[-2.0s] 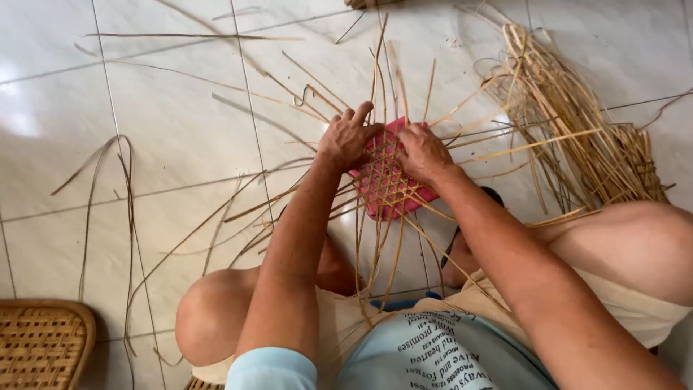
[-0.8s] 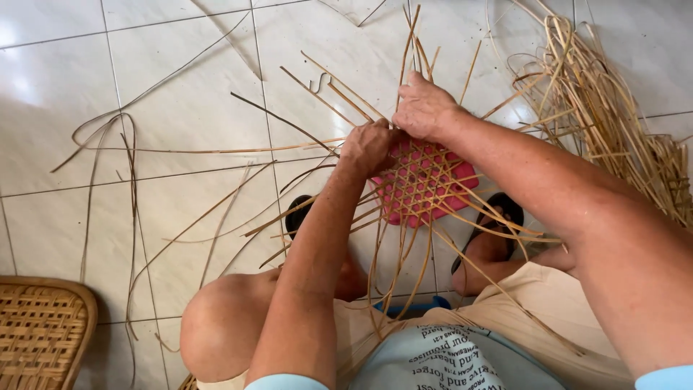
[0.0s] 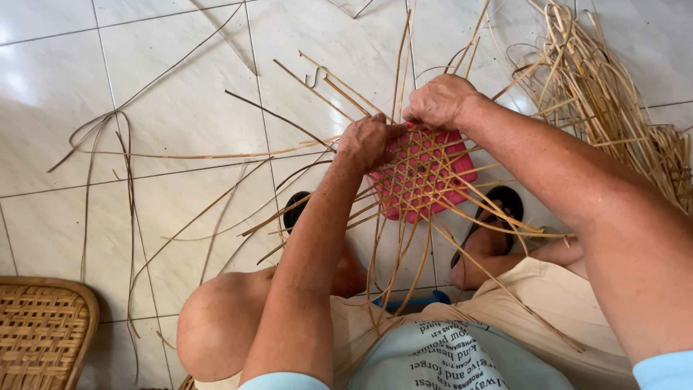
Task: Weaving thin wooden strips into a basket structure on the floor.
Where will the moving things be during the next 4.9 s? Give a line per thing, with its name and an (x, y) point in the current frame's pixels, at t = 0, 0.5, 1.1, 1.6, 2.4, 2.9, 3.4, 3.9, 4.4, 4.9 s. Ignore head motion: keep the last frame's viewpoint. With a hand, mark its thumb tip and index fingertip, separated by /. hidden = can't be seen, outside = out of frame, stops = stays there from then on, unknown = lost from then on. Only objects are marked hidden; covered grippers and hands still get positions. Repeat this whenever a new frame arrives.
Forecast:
left hand: (394, 158)/(408, 131) (395, 162)/(409, 129) (397, 160)/(410, 127) (394, 156)/(410, 127) (395, 154)/(407, 136) (388, 132)/(393, 116) (384, 141)/(384, 114) (382, 138)/(380, 135) (400, 124)/(412, 109) (386, 118)/(382, 117)
right hand: (424, 112)/(424, 125) (429, 118)/(427, 121) (424, 120)/(417, 124) (433, 123)/(428, 129) (427, 154)/(414, 131) stops

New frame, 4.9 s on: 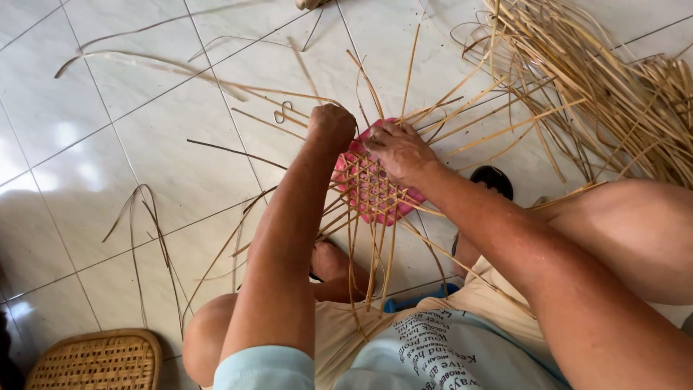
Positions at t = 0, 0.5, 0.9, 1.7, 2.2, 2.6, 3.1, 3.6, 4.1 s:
left hand: (344, 134)/(341, 134) (332, 169)/(328, 175) (239, 107)/(287, 90) (354, 165)/(354, 155) (357, 164)/(359, 151) (353, 168)/(357, 159) (355, 163)/(357, 155) (360, 174)/(355, 156) (360, 176)/(358, 155)
right hand: (382, 161)/(363, 145) (380, 161)/(363, 143) (381, 162)/(363, 144) (381, 162)/(366, 149) (385, 160)/(371, 146) (387, 159)/(370, 145) (383, 162)/(372, 145) (351, 126)/(358, 113) (338, 123)/(335, 113)

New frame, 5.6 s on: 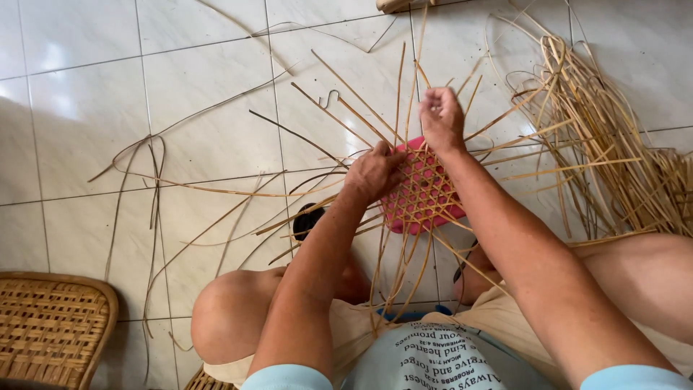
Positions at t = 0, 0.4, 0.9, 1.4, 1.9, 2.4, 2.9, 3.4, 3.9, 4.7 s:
left hand: (404, 179)/(405, 162) (403, 178)/(408, 158) (405, 180)/(408, 157) (403, 180)/(408, 156) (400, 178)/(401, 151) (348, 125)/(350, 110) (398, 179)/(390, 175) (394, 157)/(399, 149) (409, 137)/(401, 137) (385, 131)/(385, 136)
right hand: (422, 102)/(427, 94) (408, 137)/(411, 142) (414, 146)/(413, 148) (405, 145)/(413, 146) (419, 166)/(407, 152) (426, 171)/(407, 151) (430, 175)/(407, 149) stops

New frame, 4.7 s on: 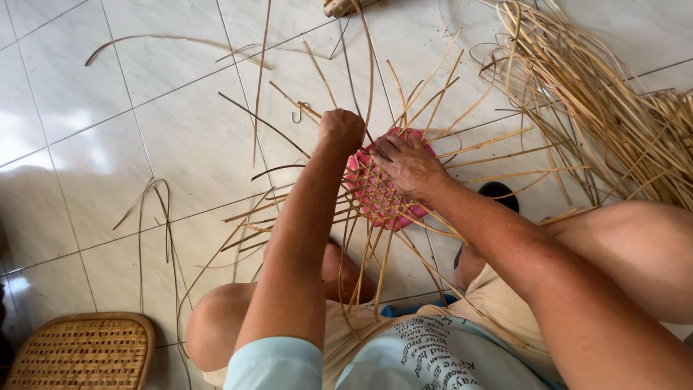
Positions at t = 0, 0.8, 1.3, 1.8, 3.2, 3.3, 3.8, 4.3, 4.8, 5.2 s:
left hand: (350, 135)/(351, 140) (350, 147)/(355, 160) (367, 183)/(358, 162) (358, 168)/(366, 166) (369, 183)/(376, 146) stops
right hand: (395, 176)/(370, 152) (395, 173)/(369, 152) (393, 171)/(368, 153) (392, 172)/(369, 156) (392, 128)/(388, 135) (394, 125)/(394, 130) (359, 110)/(373, 120) (360, 127)/(360, 128) (374, 126)/(382, 117) (368, 135)/(379, 136)

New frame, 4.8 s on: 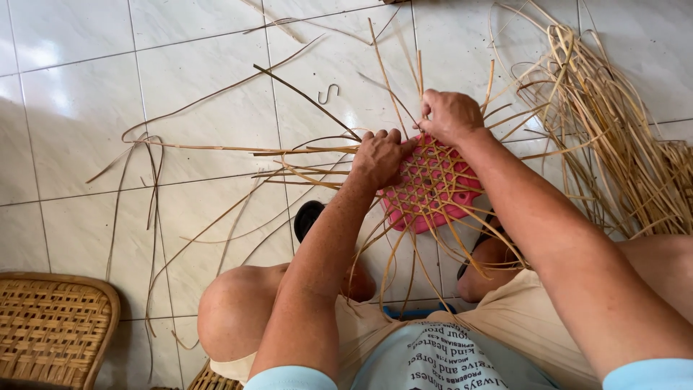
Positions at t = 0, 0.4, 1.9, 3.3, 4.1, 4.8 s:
left hand: (400, 182)/(416, 142) (401, 179)/(415, 142) (405, 186)/(415, 140) (408, 193)/(410, 154) (402, 135)/(393, 128) (402, 152)/(392, 152)
right hand: (418, 125)/(428, 118) (413, 133)/(422, 136) (430, 119)/(426, 134) (429, 166)/(423, 156) (433, 172)/(421, 156) (431, 173)/(418, 152)

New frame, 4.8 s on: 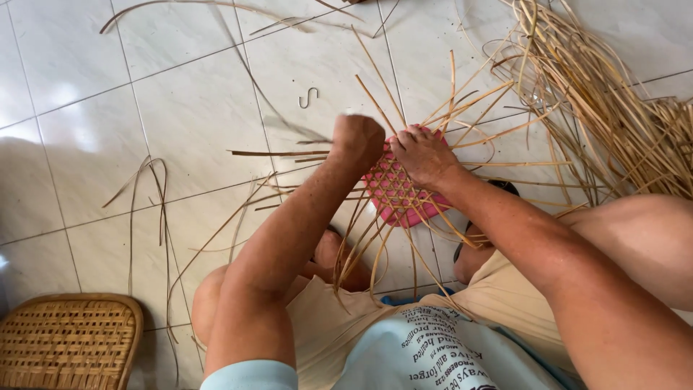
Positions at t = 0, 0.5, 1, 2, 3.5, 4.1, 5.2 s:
right hand: (407, 159)/(391, 140) (407, 158)/(392, 144) (403, 159)/(394, 144) (404, 122)/(407, 122) (414, 167)/(414, 153) stops

